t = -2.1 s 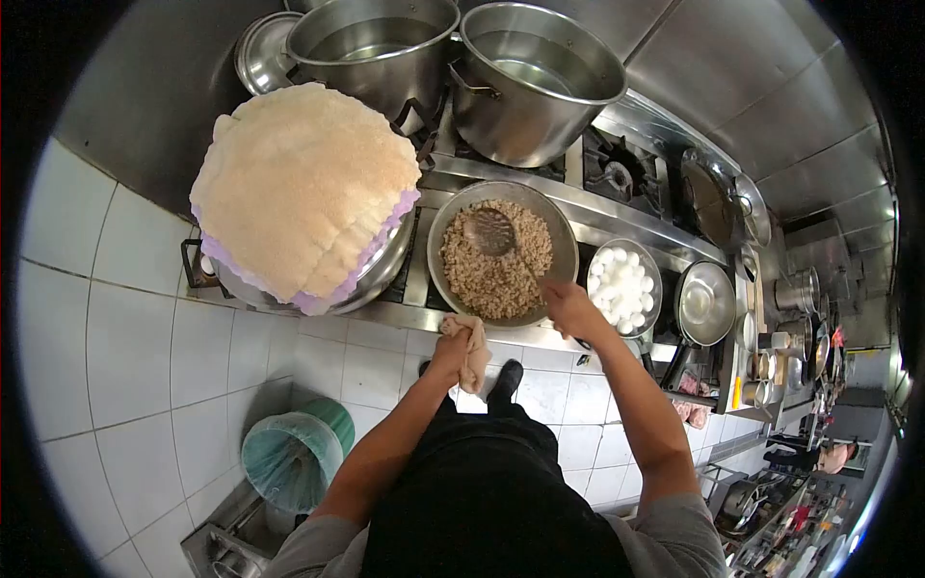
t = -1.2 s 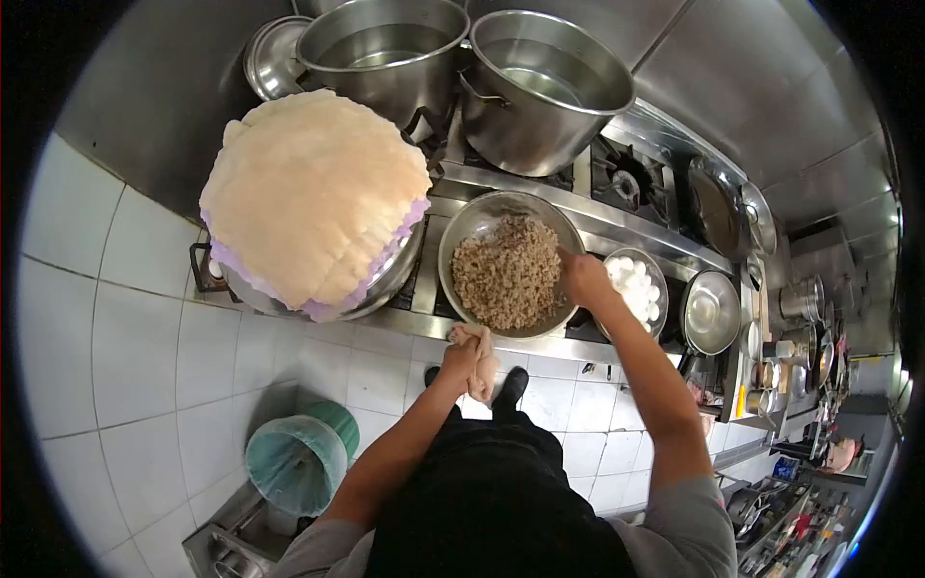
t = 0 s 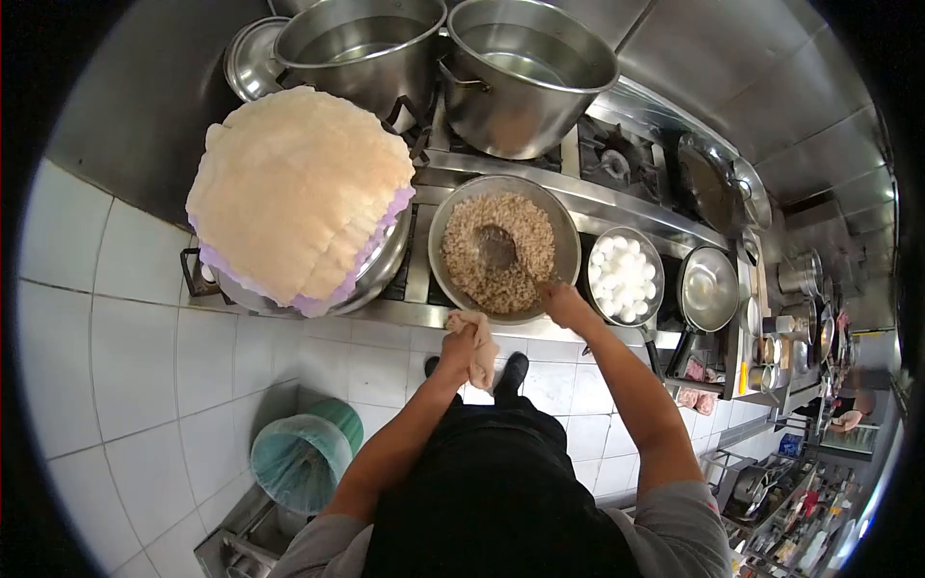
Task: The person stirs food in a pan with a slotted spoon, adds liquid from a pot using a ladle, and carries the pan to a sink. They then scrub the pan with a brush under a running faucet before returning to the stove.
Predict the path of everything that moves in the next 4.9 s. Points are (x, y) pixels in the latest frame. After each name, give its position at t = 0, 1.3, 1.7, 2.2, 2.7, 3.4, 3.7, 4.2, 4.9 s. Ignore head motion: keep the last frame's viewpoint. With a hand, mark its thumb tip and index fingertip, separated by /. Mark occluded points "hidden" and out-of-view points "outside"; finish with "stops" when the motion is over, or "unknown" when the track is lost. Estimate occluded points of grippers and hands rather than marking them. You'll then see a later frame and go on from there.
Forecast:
metal slotted spoon: (520, 264) (534, 241) (527, 224) (488, 250) (572, 251) (571, 267) (546, 261) (533, 258) (525, 274)
right hand: (543, 292)/(541, 295) (546, 279)/(547, 269) (544, 254)/(542, 244) (525, 286)/(523, 274) (616, 309)/(613, 293) (576, 312)/(578, 310) (562, 303)/(561, 296) (552, 293)/(551, 291) (545, 309)/(544, 308)

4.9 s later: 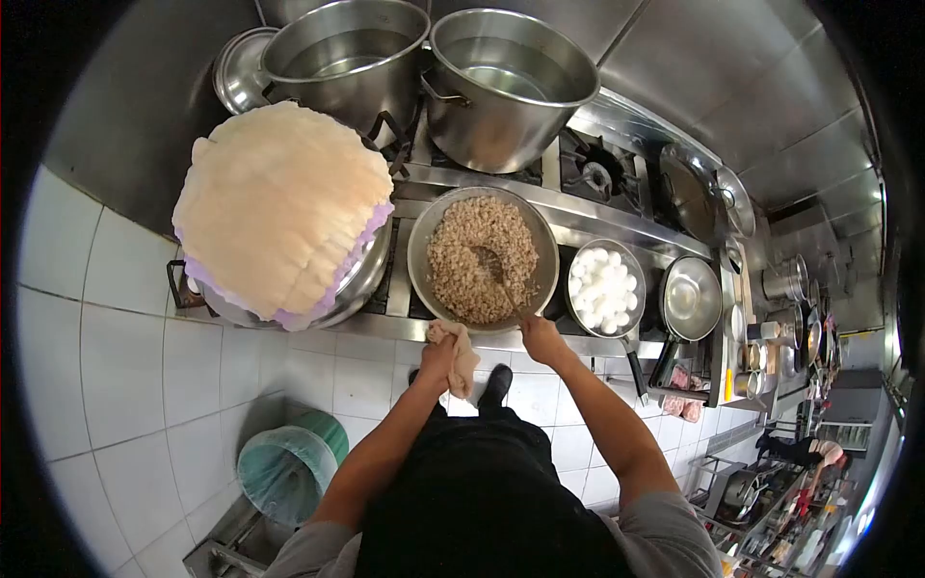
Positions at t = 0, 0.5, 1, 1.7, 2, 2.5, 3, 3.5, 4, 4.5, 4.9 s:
metal slotted spoon: (504, 288) (518, 272) (535, 261) (527, 227) (524, 293) (525, 272) (487, 308) (491, 271) (510, 271) (510, 274) (533, 275)
right hand: (524, 322)/(523, 321) (543, 310)/(542, 301) (553, 301)/(554, 291) (559, 267)/(553, 239) (519, 333)/(519, 330) (545, 312)/(541, 304) (514, 348)/(508, 333) (533, 303)/(529, 292) (547, 308)/(545, 301) (543, 299)/(546, 296) (533, 317)/(535, 314)

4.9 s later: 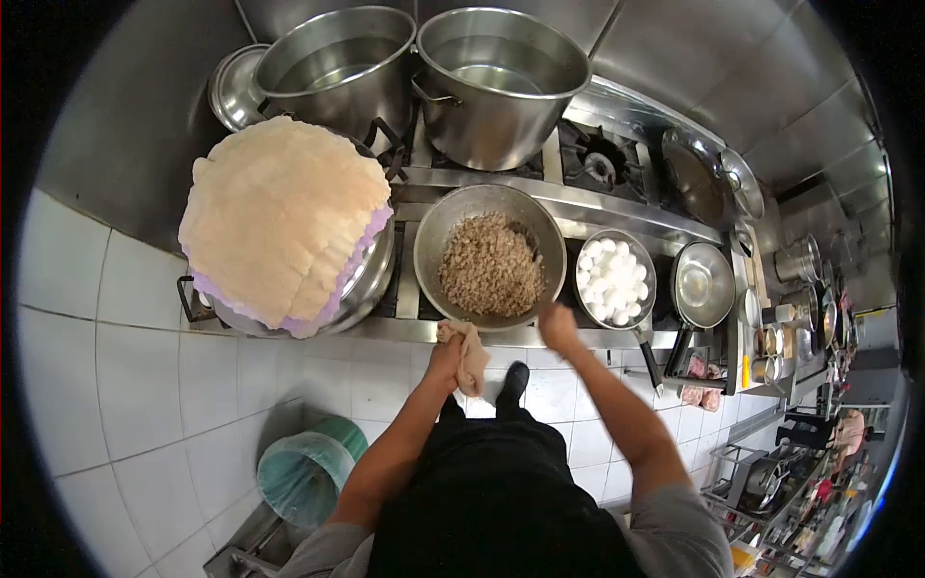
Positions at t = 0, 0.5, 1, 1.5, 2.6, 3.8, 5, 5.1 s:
metal slotted spoon: (539, 270) (541, 271) (542, 285) (518, 305) (509, 298) (567, 258) (542, 318) (561, 323)
beige cloth rag: (470, 355) (469, 357) (468, 356) (473, 358) (470, 357) (467, 357) (492, 397) (482, 401)
left hand: (462, 330)/(469, 331) (460, 334)/(471, 335) (458, 332)/(469, 333) (461, 331)/(472, 333) (459, 332)/(470, 332) (446, 333)/(463, 334) (482, 398)/(485, 394) (477, 396)/(480, 395)
right hand: (542, 312)/(544, 309) (572, 323)/(571, 300) (575, 320)/(571, 310) (525, 324)/(520, 327) (529, 329)/(526, 313) (584, 326)/(585, 301) (555, 355)/(538, 345) (574, 351)/(559, 345)

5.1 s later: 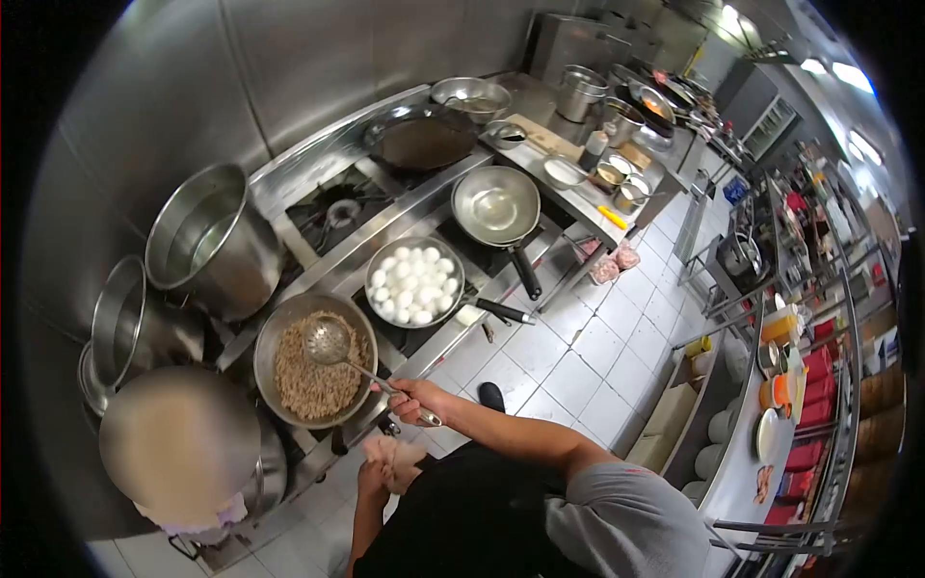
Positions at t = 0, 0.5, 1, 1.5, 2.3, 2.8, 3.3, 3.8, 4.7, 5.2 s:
metal slotted spoon: (361, 370) (567, 195) (586, 154) (534, 244) (455, 295) (396, 343) (325, 463) (300, 499) (276, 506) (283, 506)
beige cloth rag: (396, 461) (436, 470) (498, 445) (575, 317) (540, 352) (494, 393) (429, 509) (400, 541) (377, 559) (378, 560)
long metal ladle with dark handle: (549, 156) (549, 156) (549, 156) (549, 156) (549, 148) (483, 106) (252, 178) (224, 220) (243, 207) (352, 331)
left hand: (389, 461)/(392, 458) (445, 465)/(441, 461) (500, 432)/(493, 441) (581, 313)/(567, 310) (533, 349)/(522, 359) (485, 393)/(469, 395) (428, 511)/(422, 511) (399, 545)/(396, 541) (371, 566)/(366, 559) (377, 566)/(373, 559)
right hand: (393, 378)/(376, 386) (592, 217)/(576, 220) (605, 187)/(593, 188) (564, 284)/(553, 285) (585, 172)/(583, 163) (535, 131)/(535, 136) (283, 180)/(299, 185) (232, 224)/(242, 225) (248, 168)/(258, 197) (378, 330)/(383, 333)

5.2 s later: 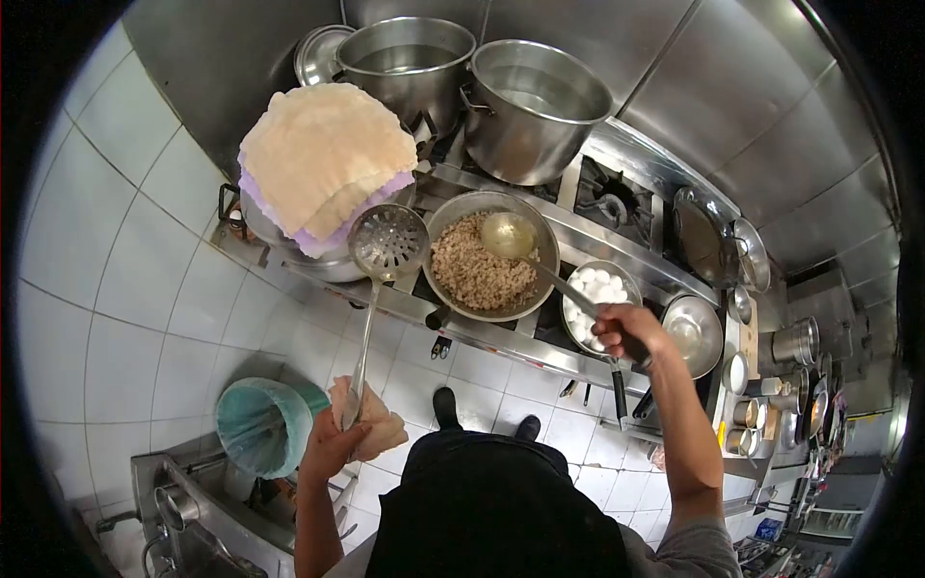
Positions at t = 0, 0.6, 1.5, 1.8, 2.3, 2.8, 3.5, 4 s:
metal slotted spoon: (371, 303) (376, 303) (389, 290) (401, 286) (400, 276) (397, 278) (391, 303) (396, 285)
beige cloth rag: (371, 423) (376, 421) (381, 409) (388, 402) (386, 394) (383, 399) (382, 419) (382, 403)
long metal ladle with dark handle: (565, 288) (561, 296) (612, 284) (588, 284) (577, 293) (636, 192) (588, 120) (611, 119)
left hand: (367, 425)/(366, 416) (367, 425)/(365, 415) (371, 410)/(371, 398) (377, 405)/(377, 392) (377, 395)/(374, 381) (375, 399)/(373, 386) (378, 419)/(374, 410) (376, 404)/(371, 393)
right hand: (599, 317)/(599, 322) (599, 323)/(600, 327) (647, 343)/(638, 324) (617, 367)/(619, 340) (599, 384)/(603, 352) (688, 290)/(673, 262) (605, 141)/(606, 150) (647, 145)/(647, 154)

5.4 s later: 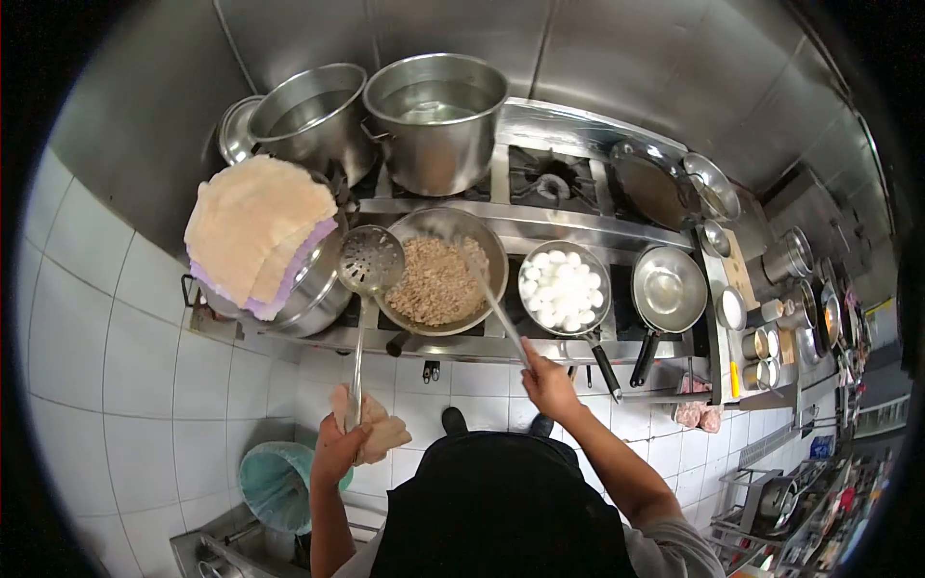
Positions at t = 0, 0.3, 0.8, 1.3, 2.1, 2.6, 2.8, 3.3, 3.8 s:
metal slotted spoon: (363, 315) (403, 313) (560, 338) (612, 380) (622, 359) (521, 340) (477, 296) (412, 291) (440, 246)
beige cloth rag: (376, 429) (421, 432) (569, 444) (622, 472) (627, 452) (535, 435) (437, 427) (408, 359) (403, 358)
long metal ladle with dark handle: (494, 305) (525, 312) (745, 298) (728, 283) stops
left hand: (367, 429)/(365, 415) (406, 425)/(398, 406) (562, 442)/(541, 430) (628, 469)/(608, 468) (631, 449)/(616, 440) (534, 420)/(534, 420) (416, 413)/(429, 411) (371, 341)/(384, 342) (388, 333)/(394, 330)
right hand: (528, 377)/(528, 340) (562, 378)/(555, 352) (743, 347)/(749, 331) (731, 327)/(736, 309) (684, 372)/(674, 369) (531, 387)/(516, 390) (496, 336)/(488, 339) (446, 312)/(438, 295) (466, 273)/(460, 256)

